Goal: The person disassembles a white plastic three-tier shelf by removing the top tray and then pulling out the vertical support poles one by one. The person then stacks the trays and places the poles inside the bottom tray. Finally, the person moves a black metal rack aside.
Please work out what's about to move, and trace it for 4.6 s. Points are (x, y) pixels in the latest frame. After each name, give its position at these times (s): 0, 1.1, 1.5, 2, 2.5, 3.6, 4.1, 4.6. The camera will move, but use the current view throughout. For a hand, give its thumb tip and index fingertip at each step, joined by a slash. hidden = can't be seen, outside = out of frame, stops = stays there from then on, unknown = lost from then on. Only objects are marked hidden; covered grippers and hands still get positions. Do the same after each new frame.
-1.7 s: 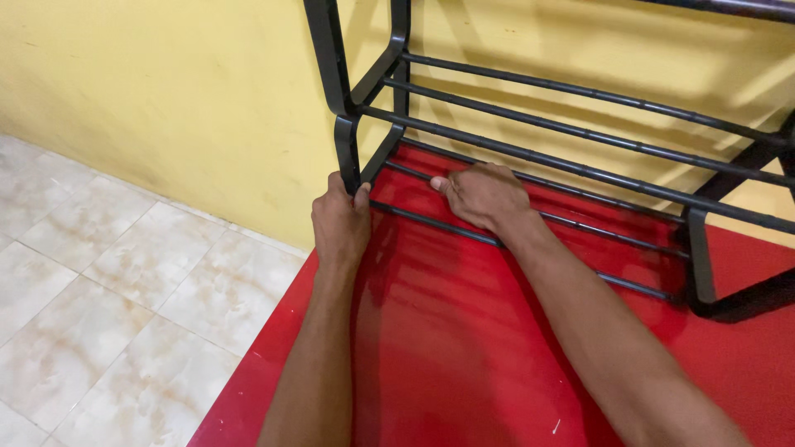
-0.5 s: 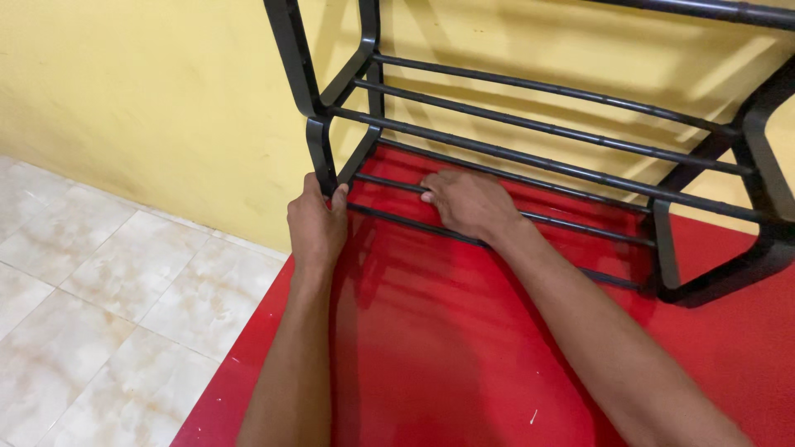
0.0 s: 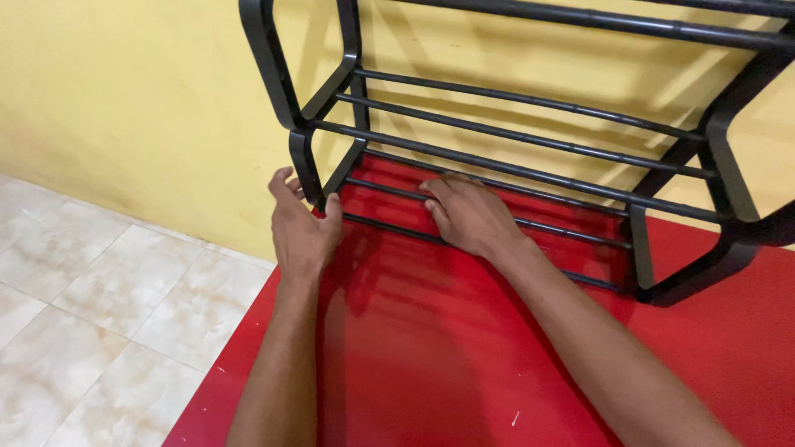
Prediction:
black tiered rack: (509, 112) (509, 112) (509, 112) (509, 112) (509, 112) (508, 82) (516, 79) (524, 83)
black rack rod: (484, 215) (486, 198) (484, 205) (481, 206) (483, 209) (476, 224) stops
left hand: (331, 198)/(288, 171) (630, 237)/(621, 226) (633, 236)/(627, 226) (613, 238)/(622, 227) (597, 242)/(602, 237) (615, 200)/(613, 198) (618, 204)/(616, 202) (620, 206)/(621, 202)
right hand: (428, 206)/(425, 186) (677, 294)/(687, 265) (650, 303)/(653, 262) (653, 300)/(657, 260) (651, 298)/(655, 258) (670, 211)/(663, 166) (671, 213)/(661, 164) (673, 184)/(700, 169)

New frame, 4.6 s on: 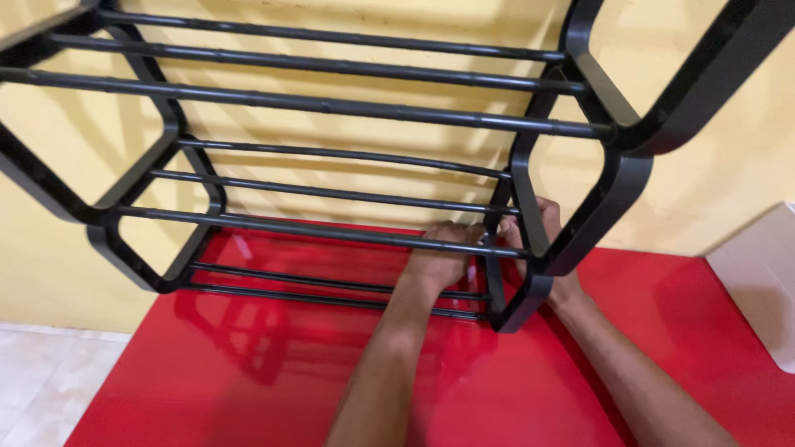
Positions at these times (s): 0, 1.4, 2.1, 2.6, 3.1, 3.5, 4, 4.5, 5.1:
black rack rod: (352, 230) (359, 238) (335, 249) (335, 249) (343, 236) (352, 242) (346, 245) (346, 244) (346, 252)
left hand: (475, 240)/(478, 235) (444, 254)/(455, 241) (211, 308)/(216, 282) (159, 294)/(130, 284) (145, 285)/(132, 266) (151, 283)/(138, 269) (151, 284)/(138, 266) stops
right hand: (502, 221)/(523, 203) (486, 214)/(511, 200) (523, 346)/(519, 315) (393, 350)/(393, 335) (334, 235)/(336, 219) (335, 231)/(350, 240) (321, 243)/(333, 239) (317, 247)/(319, 228) (320, 242)/(314, 240)

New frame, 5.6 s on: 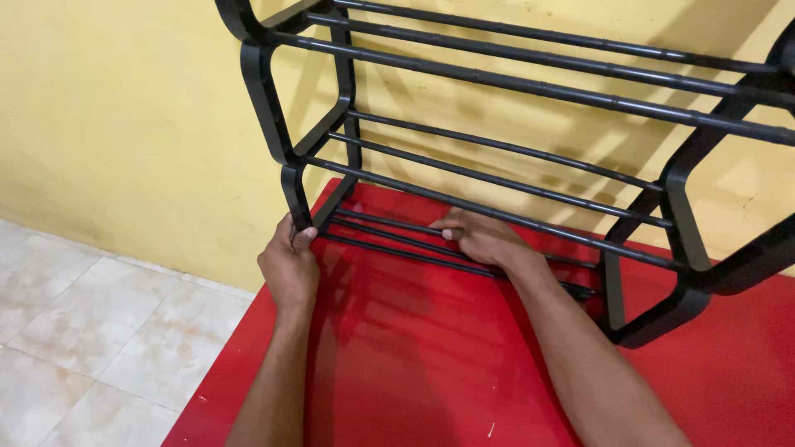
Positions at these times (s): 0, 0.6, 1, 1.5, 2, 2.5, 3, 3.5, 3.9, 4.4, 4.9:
black rack rod: (466, 237) (462, 257) (463, 258) (460, 265) stops
left hand: (309, 230)/(299, 211) (310, 227)/(301, 211) (309, 224)/(299, 208) (313, 221)/(296, 202) (299, 213)/(275, 170) (297, 213)/(277, 169) (288, 172)/(268, 148) (277, 146)/(306, 151) (277, 145)/(305, 153) (281, 145)/(290, 145) (409, 171)/(414, 142)
right hand: (444, 235)/(433, 227) (414, 253)/(415, 242) (431, 258)/(431, 250) (410, 262)/(408, 252) (425, 209)/(427, 186) (426, 196)/(437, 195) (414, 196)/(427, 197) (380, 181)/(402, 201) (396, 208)/(424, 204) (420, 226)/(428, 195) (609, 270)/(608, 238)

